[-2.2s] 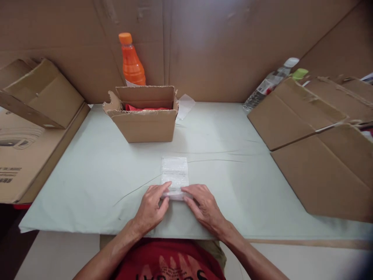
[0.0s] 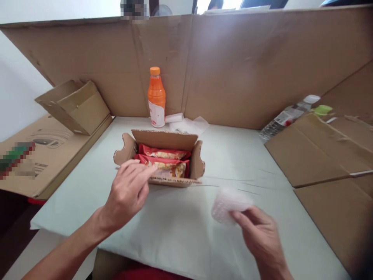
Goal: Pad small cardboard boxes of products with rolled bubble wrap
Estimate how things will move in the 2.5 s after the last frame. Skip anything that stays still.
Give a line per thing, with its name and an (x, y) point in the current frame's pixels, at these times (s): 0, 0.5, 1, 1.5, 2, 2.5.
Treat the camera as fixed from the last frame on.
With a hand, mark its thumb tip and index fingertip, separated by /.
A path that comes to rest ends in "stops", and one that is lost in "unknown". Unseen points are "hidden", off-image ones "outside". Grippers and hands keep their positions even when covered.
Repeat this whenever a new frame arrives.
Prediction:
bubble wrap sheet: (230, 206) (165, 181) (161, 194) hidden hidden hidden
small open cardboard box with red snack packets: (162, 162) (155, 186) (151, 177) (162, 167) (238, 179) (287, 159)
left hand: (143, 178)/(160, 167) (137, 215)/(149, 212) (125, 206)/(119, 198) (139, 185)/(137, 179) (199, 178)/(198, 169) (255, 168)/(246, 149)
right hand: (230, 209)/(228, 204) (180, 183)/(185, 189) (202, 179)/(197, 171) (189, 192)/(190, 181) (256, 219)/(260, 212) (280, 199)/(292, 185)

